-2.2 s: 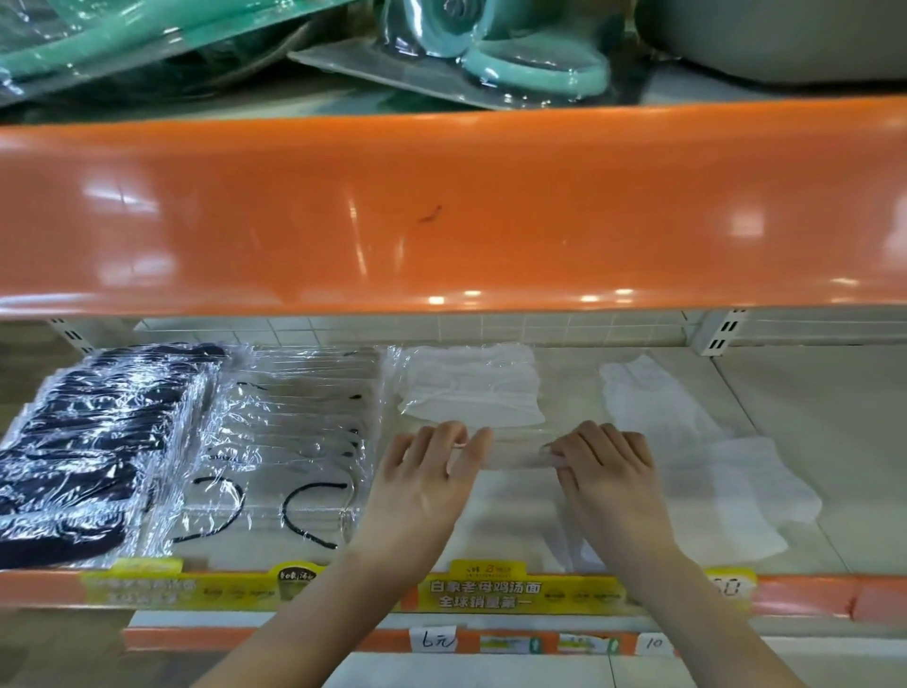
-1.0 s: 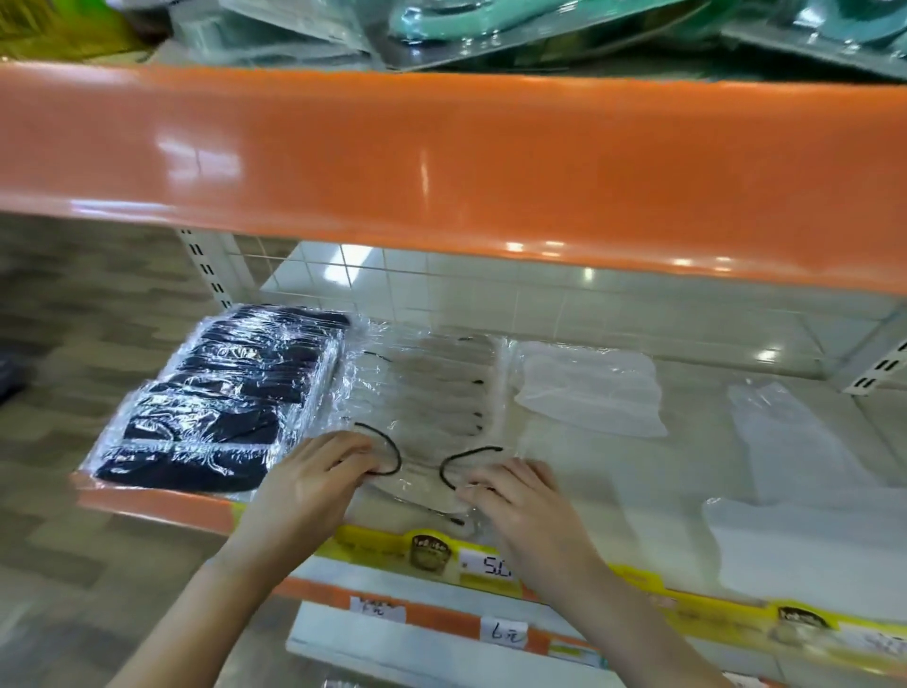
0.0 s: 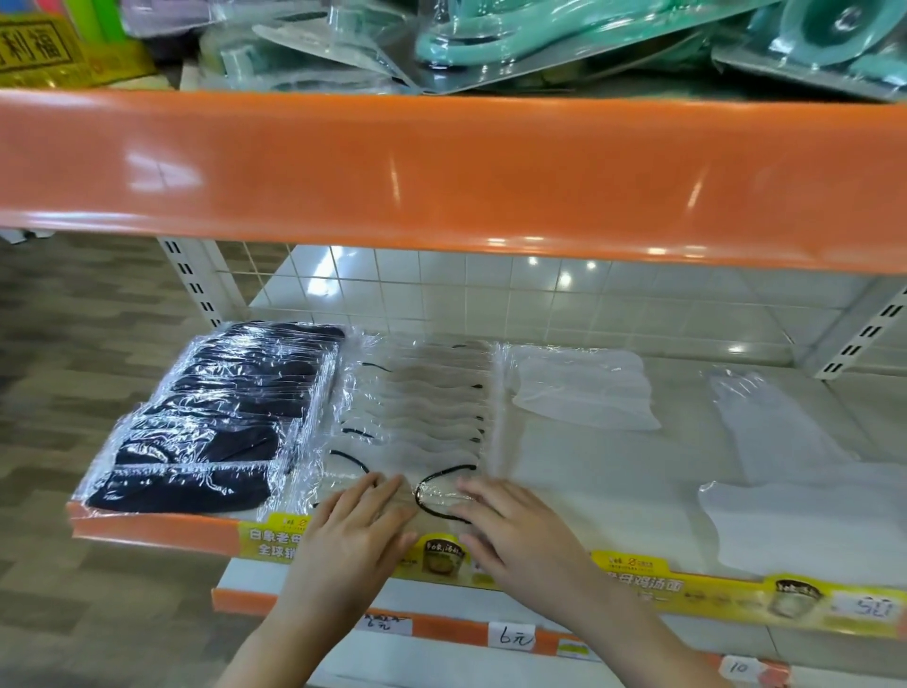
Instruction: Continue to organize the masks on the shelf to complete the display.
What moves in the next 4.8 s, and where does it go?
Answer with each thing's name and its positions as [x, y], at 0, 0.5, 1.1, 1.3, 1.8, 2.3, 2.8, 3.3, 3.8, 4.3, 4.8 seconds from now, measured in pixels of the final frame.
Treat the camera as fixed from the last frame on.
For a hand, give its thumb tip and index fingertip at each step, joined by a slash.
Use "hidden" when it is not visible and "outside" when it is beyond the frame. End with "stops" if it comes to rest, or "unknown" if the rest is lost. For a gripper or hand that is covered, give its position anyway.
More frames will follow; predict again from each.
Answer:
white wrapped face mask: [811, 533] [811, 533] [811, 533] [811, 533] [825, 536] outside [828, 444] [687, 450] [670, 425] [606, 401] [588, 406]
left hand: [411, 521]/[409, 512] [536, 497]/[540, 491] [743, 535]/[710, 514] [756, 528]/[724, 464] [754, 518]/[732, 476] outside/[896, 455] [734, 465]/[765, 443] [621, 438]/[607, 402] [630, 436]/[625, 426] [547, 424]/[571, 413] [572, 437]/[589, 411]
right hand: [460, 527]/[454, 515] [576, 495]/[559, 489] [764, 556]/[765, 492] [788, 528]/[789, 453] [822, 504]/[832, 490] [875, 429]/[878, 405] [840, 464]/[799, 440] [748, 502]/[734, 472] [735, 432]/[702, 415] [654, 439]/[621, 423] [627, 437]/[604, 429]

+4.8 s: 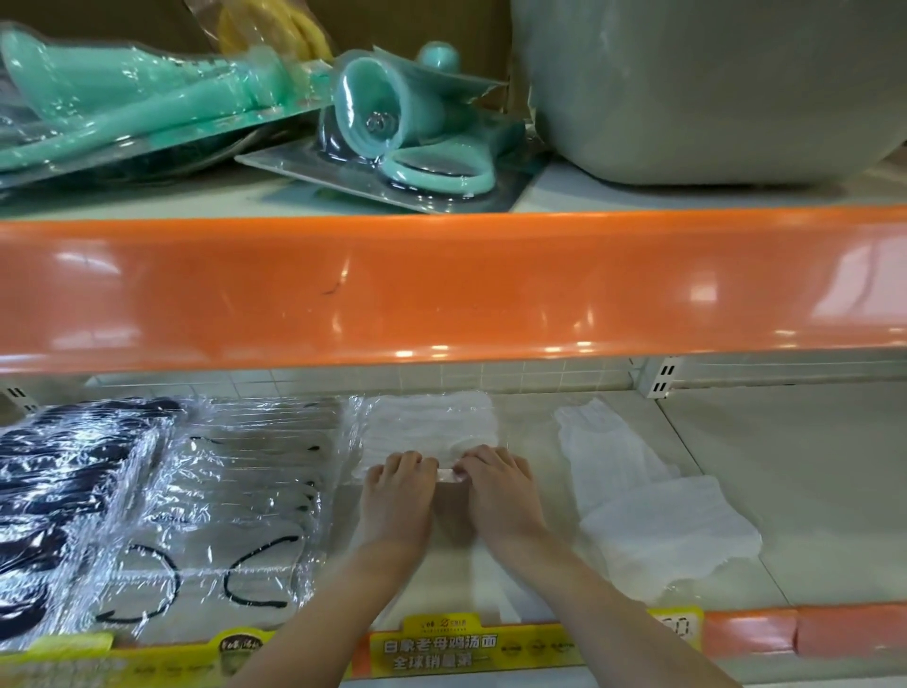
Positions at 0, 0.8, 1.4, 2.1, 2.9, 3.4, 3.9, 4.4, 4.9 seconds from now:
white wrapped face mask: [669, 533] [669, 533] [669, 533] [686, 544] [487, 505] [443, 461] [434, 473] [434, 473] [443, 478]
left hand: [415, 488]/[434, 459] [513, 510]/[511, 514] [630, 550]/[582, 526] [596, 521]/[601, 496] [400, 513]/[426, 497] [372, 463]/[387, 443] [450, 510]/[438, 509] [448, 501]/[421, 518] [484, 526]/[479, 518]
right hand: [469, 481]/[450, 475] [554, 489]/[534, 483] [617, 546]/[624, 479] [623, 549]/[629, 518] [556, 517]/[543, 524] [512, 495]/[491, 471] [480, 485]/[467, 469] [462, 490]/[455, 472] [538, 497]/[524, 488]

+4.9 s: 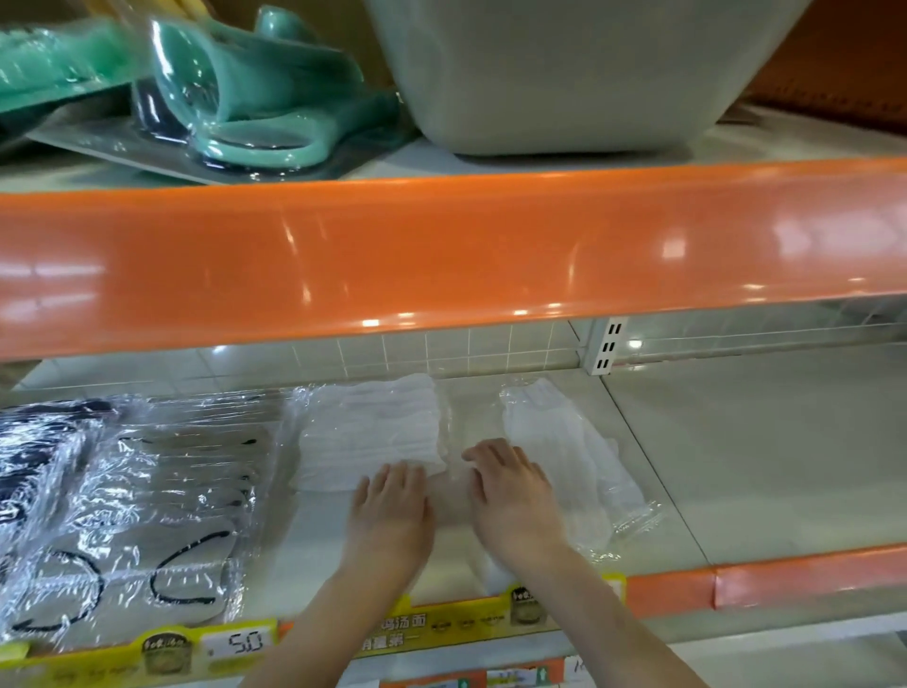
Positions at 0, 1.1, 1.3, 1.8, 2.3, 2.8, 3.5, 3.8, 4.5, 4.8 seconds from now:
white wrapped face mask: [560, 465] [554, 462] [532, 459] [486, 468] [458, 464] [388, 461] [367, 469] [371, 468] [379, 473] [379, 473]
left hand: [420, 509]/[420, 502] [565, 490]/[562, 472] [525, 448]/[534, 481] [468, 467]/[481, 470] [478, 482]/[457, 447] [352, 461]/[361, 468] [378, 499]/[371, 459] [386, 492]/[368, 456] [519, 511]/[519, 506] [538, 523]/[544, 513]
right hand: [472, 477]/[460, 469] [584, 488]/[567, 457] [532, 500]/[504, 484] [536, 510]/[503, 449] [496, 479]/[479, 461] [434, 506]/[415, 478] [402, 517]/[401, 489] [392, 513]/[397, 490] [531, 521]/[544, 481] [542, 510]/[574, 484]

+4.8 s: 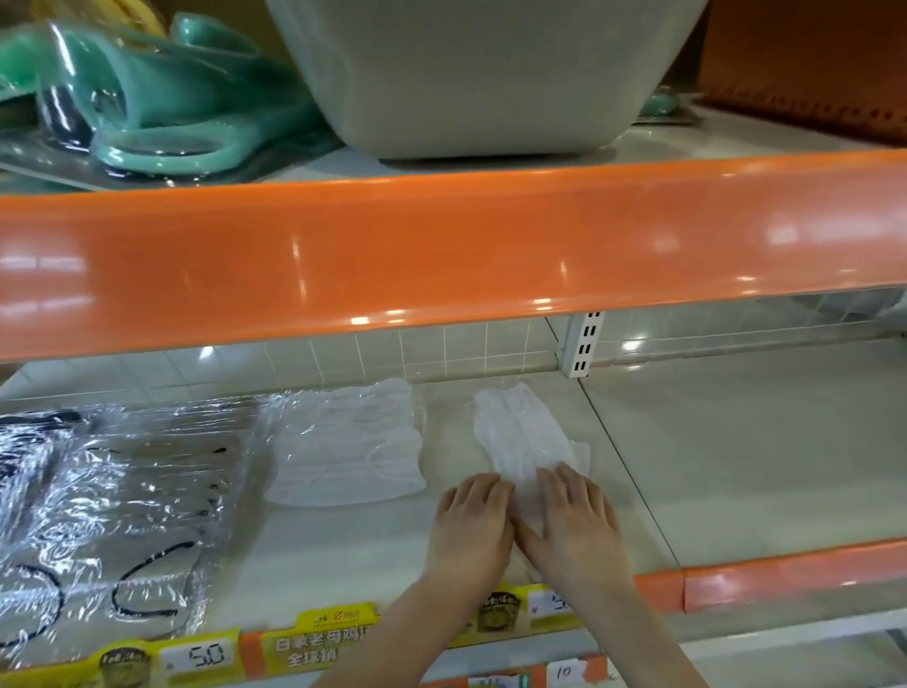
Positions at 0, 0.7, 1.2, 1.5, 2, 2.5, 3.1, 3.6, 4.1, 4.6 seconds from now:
white wrapped face mask: [531, 461] [535, 473] [535, 466] [436, 444] [349, 463] [338, 483] stops
left hand: [508, 528]/[516, 517] [500, 508]/[511, 469] [560, 519]/[518, 420] [420, 468]/[433, 457] [333, 466]/[335, 449] [358, 529]/[355, 515] [354, 494]/[341, 514] [361, 483]/[348, 455] [479, 470]/[480, 446] [517, 518]/[519, 508]
right hand: [513, 514]/[547, 487] [557, 496]/[549, 504] [568, 430]/[548, 442] [446, 502]/[431, 476] [439, 480]/[412, 467] [402, 510]/[385, 498] [373, 513]/[376, 508] [381, 504]/[375, 478] [507, 493]/[508, 454] [518, 524]/[544, 492]

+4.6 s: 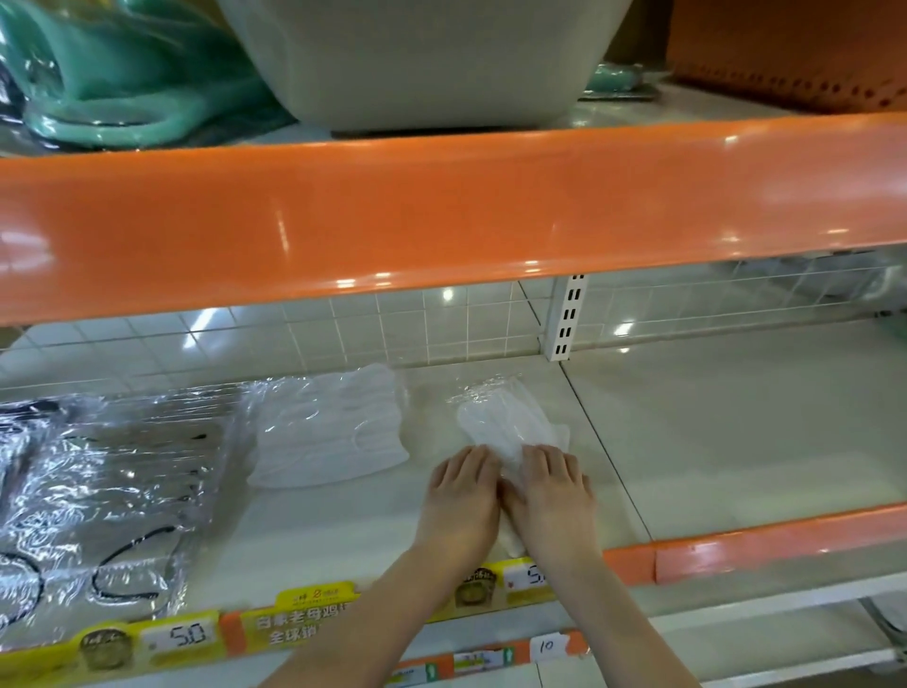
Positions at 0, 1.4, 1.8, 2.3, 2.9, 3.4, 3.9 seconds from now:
white wrapped face mask: [514, 454] [417, 479] [355, 450] [331, 462] [331, 463] [318, 463] [318, 463]
left hand: [496, 498]/[499, 488] [392, 447]/[397, 427] [329, 467]/[351, 461] [278, 520]/[302, 500] [300, 503]/[297, 494] [383, 491]/[392, 482] [505, 517]/[515, 512]
right hand: [497, 504]/[523, 472] [465, 450]/[452, 451] [400, 451]/[388, 438] [396, 511]/[373, 486] [373, 515]/[367, 478] [415, 484]/[403, 470] [525, 522]/[545, 478]

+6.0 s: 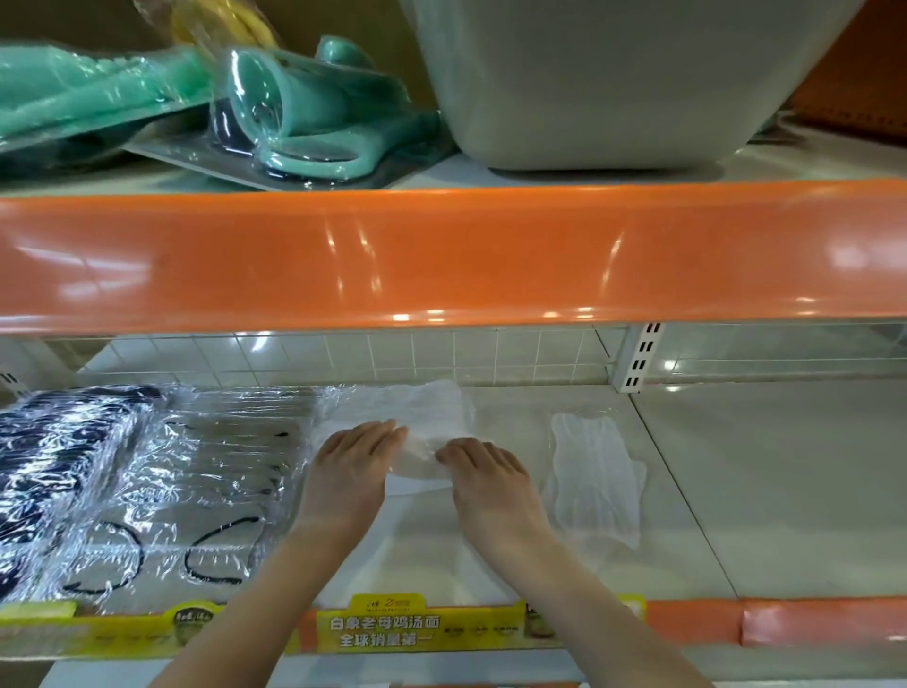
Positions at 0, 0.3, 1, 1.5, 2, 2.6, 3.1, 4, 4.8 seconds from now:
white wrapped face mask: [418, 454] [405, 469] [394, 461] [399, 477] [384, 482] [384, 482] [384, 482] [384, 482] hidden
white wrapped face mask: [595, 478] [595, 478] [595, 478] [595, 478] [595, 478] [595, 478] [590, 485] [525, 480] [411, 470]
left hand: [366, 467]/[393, 452] [385, 501]/[377, 486] [373, 471]/[383, 433] [405, 491]/[391, 506] [488, 486]/[496, 485] [564, 541]/[572, 528] [577, 549]/[591, 512] [467, 468]/[474, 465] [350, 494]/[365, 476]
right hand: [459, 495]/[441, 468] [456, 493]/[432, 469] [415, 493]/[415, 479] [421, 547]/[422, 517] [527, 510]/[525, 490] [559, 547]/[584, 512] [581, 515]/[581, 501] [596, 501]/[589, 503] [465, 475]/[457, 481]

